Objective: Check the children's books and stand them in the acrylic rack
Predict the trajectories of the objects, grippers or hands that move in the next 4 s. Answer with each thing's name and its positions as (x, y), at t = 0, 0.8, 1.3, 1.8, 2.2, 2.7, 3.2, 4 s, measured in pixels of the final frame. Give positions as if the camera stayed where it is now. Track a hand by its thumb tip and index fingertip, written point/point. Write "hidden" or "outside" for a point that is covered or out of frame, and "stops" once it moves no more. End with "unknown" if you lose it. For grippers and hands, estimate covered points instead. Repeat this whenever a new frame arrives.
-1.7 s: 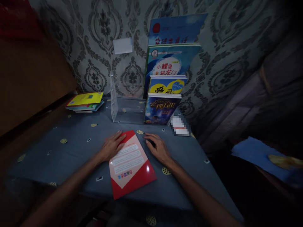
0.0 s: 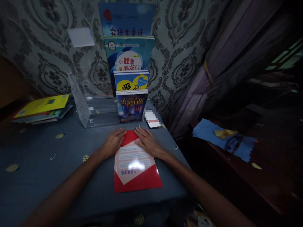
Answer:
red children's picture book: (135, 159) (135, 159) (134, 159) (134, 175) (133, 177) (134, 178) (134, 178) (130, 123)
left hand: (123, 137)/(127, 133) (119, 138)/(122, 135) (119, 139)/(122, 134) (120, 149)/(123, 142) (116, 175)/(121, 160) (107, 215)/(121, 198) (112, 202)/(120, 181) (121, 135)/(119, 126)
right hand: (135, 141)/(133, 131) (139, 142)/(139, 132) (153, 196)/(147, 166) (161, 206)/(151, 195) (161, 208)/(151, 196) (162, 207)/(151, 197) (162, 197)/(152, 186) (137, 134)/(139, 124)

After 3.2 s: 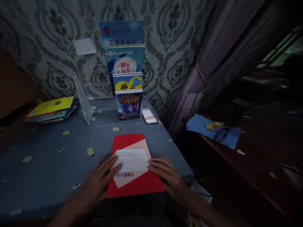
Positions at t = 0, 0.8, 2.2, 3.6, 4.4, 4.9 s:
red children's picture book: (133, 163) (129, 118) (131, 142) (131, 142) (124, 143) (125, 142)
left hand: (114, 183)/(121, 164) (121, 128)/(119, 122) (116, 132)/(118, 129) (134, 133)/(137, 129) (134, 143)/(140, 140) (140, 165)/(148, 162)
right hand: (155, 176)/(147, 167) (135, 127)/(137, 119) (139, 139)/(141, 134) (137, 124)/(132, 120) (131, 125)/(127, 121) (130, 129)/(127, 122)

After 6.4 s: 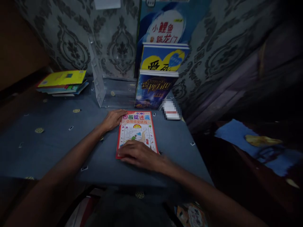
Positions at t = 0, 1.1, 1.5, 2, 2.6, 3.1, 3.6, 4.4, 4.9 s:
red children's picture book: (137, 134) (136, 135) (136, 136) (136, 137) (127, 138) (125, 132) (126, 132) (124, 133) (124, 135)
left hand: (123, 116)/(128, 114) (128, 116)/(132, 114) (139, 117)/(142, 114) (141, 116)/(140, 113) (142, 117)/(142, 116) (155, 140)/(150, 131) (154, 135)/(151, 134) (151, 137)/(150, 133) (121, 135)/(125, 128)
right hand: (121, 158)/(116, 155) (150, 118)/(145, 113) (152, 117)/(147, 110) (148, 119)/(148, 109) (156, 117)/(151, 113) (154, 123)/(147, 120) (154, 120)/(146, 118) (153, 131)/(148, 131) (152, 133)/(147, 128)

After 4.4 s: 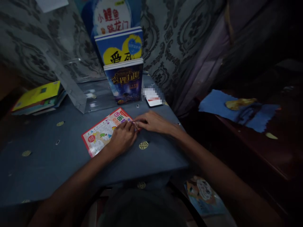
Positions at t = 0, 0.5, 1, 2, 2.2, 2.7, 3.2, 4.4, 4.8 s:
red children's picture book: (109, 134) (109, 135) (111, 134) (107, 135) (107, 135) (106, 136) (107, 136) (110, 135) (128, 134)
left hand: (135, 130)/(135, 126) (106, 136)/(110, 128) (103, 140)/(107, 134) (99, 160)/(106, 152) (98, 160)/(105, 151) (97, 158)/(103, 154) (97, 158)/(104, 155) (97, 132)/(98, 129) (110, 138)/(113, 138)
right hand: (136, 124)/(132, 124) (136, 126)/(132, 122) (134, 127)/(131, 122) (116, 157)/(110, 152) (112, 155)/(108, 152) (108, 156)/(106, 154) (109, 154)/(106, 155) (107, 164)/(106, 161) (117, 132)/(111, 128)

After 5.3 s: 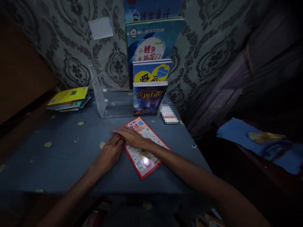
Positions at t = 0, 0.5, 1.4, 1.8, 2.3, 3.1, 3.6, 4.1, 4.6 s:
red children's picture book: (142, 146) (141, 146) (139, 145) (139, 124) (139, 145) stops
left hand: (120, 145)/(126, 140) (121, 145)/(125, 140) (130, 138)/(128, 133) (125, 133)/(129, 126) (122, 150)/(133, 149) (124, 135)/(127, 130) (124, 135)/(126, 130) (148, 135)/(152, 130) (152, 167)/(162, 167)
right hand: (122, 137)/(112, 132) (137, 128)/(133, 122) (144, 125)/(143, 119) (165, 115)/(161, 112) (157, 153)/(149, 152) (127, 129)/(118, 123) (149, 126)/(145, 120) (153, 124)/(144, 118) (149, 126)/(144, 119)

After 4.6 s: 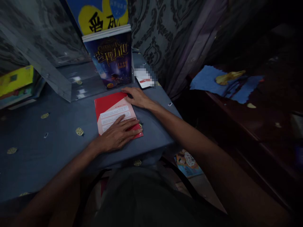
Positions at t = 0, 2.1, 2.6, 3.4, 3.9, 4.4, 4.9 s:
red children's picture book: (117, 118) (117, 117) (116, 119) (119, 120) (120, 120) (107, 127) (103, 126)
left hand: (133, 136)/(143, 131) (124, 119)/(127, 124) (117, 95)/(119, 93) (115, 95)/(118, 91) (118, 95)/(120, 93) (122, 103)/(121, 105) (124, 110)/(120, 113)

